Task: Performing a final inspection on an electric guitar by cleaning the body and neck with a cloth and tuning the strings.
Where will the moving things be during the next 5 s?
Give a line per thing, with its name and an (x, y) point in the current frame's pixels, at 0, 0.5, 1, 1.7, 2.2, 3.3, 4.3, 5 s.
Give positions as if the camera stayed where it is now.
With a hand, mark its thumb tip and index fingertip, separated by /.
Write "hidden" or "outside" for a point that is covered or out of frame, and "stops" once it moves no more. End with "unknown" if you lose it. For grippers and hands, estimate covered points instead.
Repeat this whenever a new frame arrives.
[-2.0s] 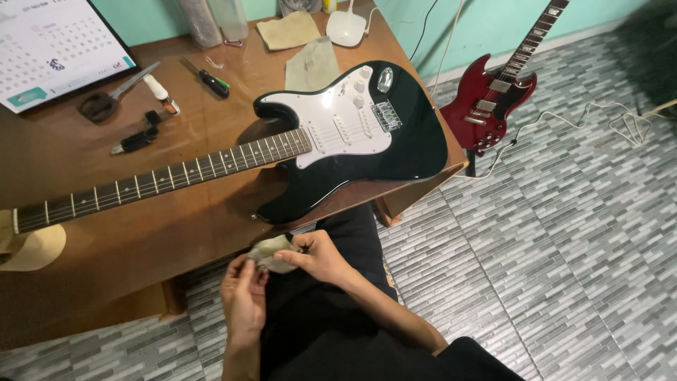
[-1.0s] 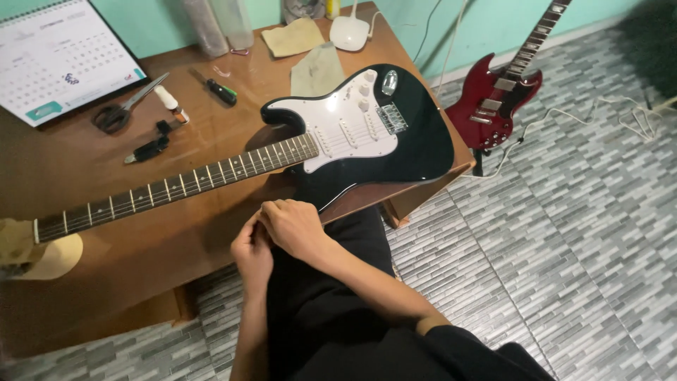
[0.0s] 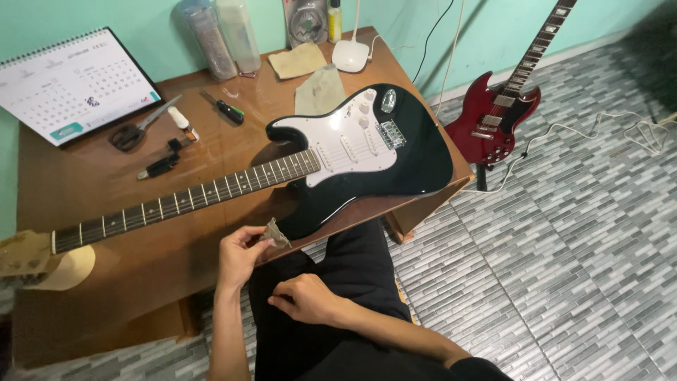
small grey-beige cleaning cloth: (275, 234) (276, 235) (275, 233) (274, 234) (274, 236) (272, 233) (278, 272) (279, 288)
left hand: (272, 241)/(268, 229) (266, 236)/(267, 226) (267, 240)/(266, 230) (268, 236)/(268, 228) (268, 236)/(269, 227) (268, 239)/(268, 227) (268, 290)/(263, 283) (275, 283)/(280, 284)
right hand: (269, 300)/(276, 300) (269, 301)/(273, 301) (270, 301)/(274, 301) (269, 301)/(275, 300) (270, 301)/(277, 301) (271, 300)/(276, 299) (280, 274)/(297, 275) (282, 275)/(290, 281)

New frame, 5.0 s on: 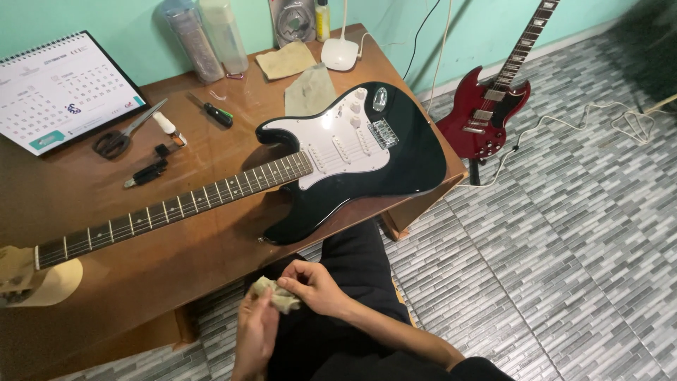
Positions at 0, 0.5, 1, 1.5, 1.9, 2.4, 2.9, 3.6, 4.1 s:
small grey-beige cleaning cloth: (276, 294) (283, 279) (279, 260) (271, 270) (265, 269) (267, 261) (249, 258) (246, 257) (234, 262)
left hand: (272, 289)/(277, 290) (278, 275)/(272, 278) (256, 272)/(241, 251) (270, 263)/(266, 263) (231, 247)/(262, 240) (251, 253)/(262, 245) (220, 268)/(235, 252) (235, 274)/(241, 251) (201, 270)/(220, 251)
right hand: (278, 281)/(287, 286) (295, 257)/(295, 257) (282, 258)/(276, 258) (279, 262)/(280, 226) (277, 248)/(277, 252) (278, 243)/(275, 245) (273, 243)/(268, 244) (255, 263)/(261, 269) (248, 274)/(257, 274)

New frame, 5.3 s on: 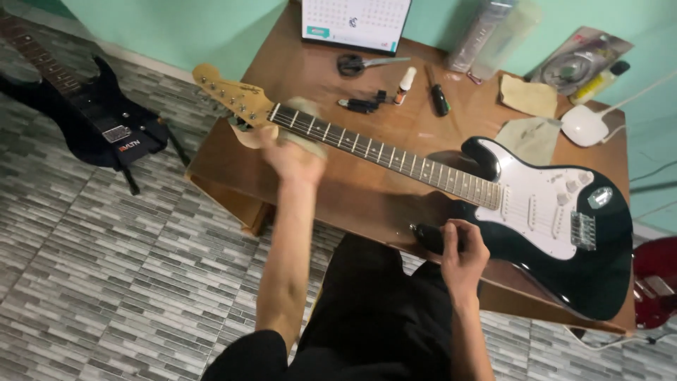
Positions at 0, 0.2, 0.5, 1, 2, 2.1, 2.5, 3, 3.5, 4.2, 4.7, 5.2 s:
small grey-beige cleaning cloth: (304, 129) (309, 131) (326, 131) (329, 132) (327, 139) (323, 137) (296, 142) (286, 140) (282, 128) (367, 159) (298, 128) (384, 166)
left hand: (270, 117)/(290, 102) (250, 120)/(287, 100) (291, 119)/(316, 110) (297, 118)/(318, 112) (351, 133)/(367, 163) (321, 135)/(325, 128) (264, 143)/(281, 123) (273, 149)/(275, 151) (280, 127)/(293, 121) (360, 154)/(369, 152) (280, 115)/(297, 114) (390, 179)/(388, 168)
right hand: (452, 226)/(451, 222) (467, 225)/(466, 222) (460, 227)/(459, 225) (464, 232)/(460, 230) (466, 233)/(460, 231) (468, 234)/(462, 232) (438, 221)/(438, 218) (292, 150)/(301, 151) (291, 156)/(298, 155) (393, 192)/(394, 192) (466, 203)/(466, 202) (496, 215)/(495, 214)

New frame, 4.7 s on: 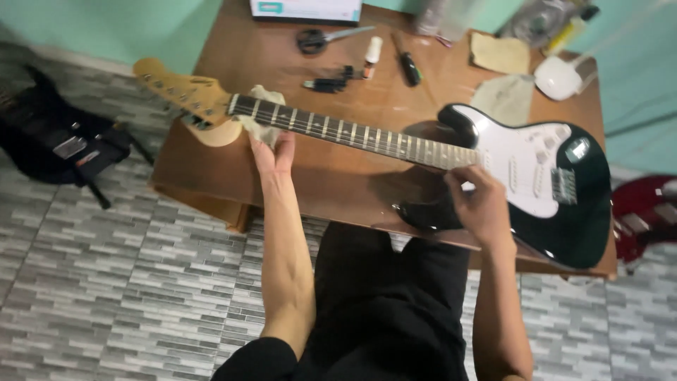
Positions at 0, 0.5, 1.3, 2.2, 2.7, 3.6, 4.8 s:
small grey-beige cleaning cloth: (264, 120) (361, 147) (422, 171) (463, 137) (465, 152) (468, 181) (452, 169)
left hand: (242, 108)/(261, 104) (369, 160)/(366, 149) (432, 171)/(420, 153) (409, 179)/(402, 163) (316, 152)/(349, 145) (281, 93)/(284, 95) (263, 98)/(265, 89)
right hand: (448, 177)/(448, 176) (480, 186)/(478, 185) (463, 189)/(461, 188) (470, 134)/(457, 134) (411, 140)/(396, 143) (483, 192)/(473, 184) (458, 178)/(456, 175)

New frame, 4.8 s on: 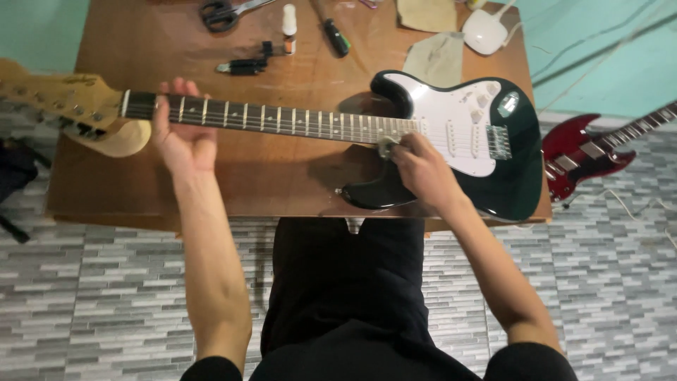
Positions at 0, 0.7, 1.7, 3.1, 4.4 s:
small grey-beige cleaning cloth: (387, 147) (396, 85) (207, 167) outside hidden
left hand: (161, 96)/(163, 85) (174, 139)/(213, 156) (224, 183)/(216, 176) outside outside
right hand: (394, 155)/(392, 152) (407, 92)/(402, 86) (216, 168)/(212, 162) (282, 137)/(284, 104) (289, 139)/(291, 106)

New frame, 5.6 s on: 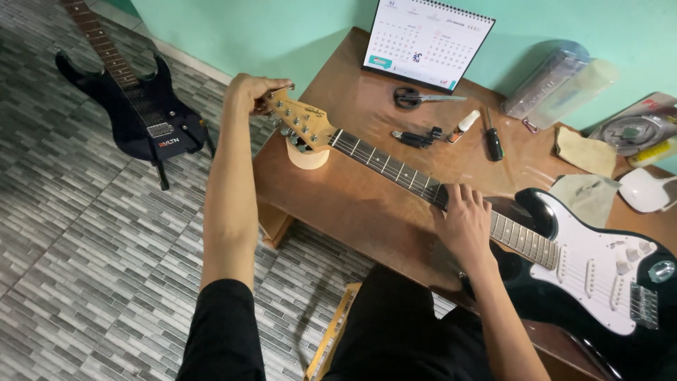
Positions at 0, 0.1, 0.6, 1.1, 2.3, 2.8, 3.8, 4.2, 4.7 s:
small grey-beige cleaning cloth: hidden hidden hidden hidden (359, 108) (289, 104) (325, 123) (323, 128) (361, 140)
left hand: (293, 84)/(269, 91) (305, 87)/(272, 89) (267, 78)/(264, 88) (253, 92)/(264, 96) (353, 184)/(342, 173) (339, 162)/(342, 169) (344, 160)/(337, 155) (344, 160)/(338, 155) (340, 155)/(336, 148)
right hand: (431, 213)/(448, 191) (433, 211)/(449, 191) (432, 208)/(447, 191) (431, 210)/(447, 189) (354, 123)/(365, 99) (290, 121)/(295, 115) (327, 134)/(335, 134) (325, 133)/(330, 126) (362, 146)/(361, 138)

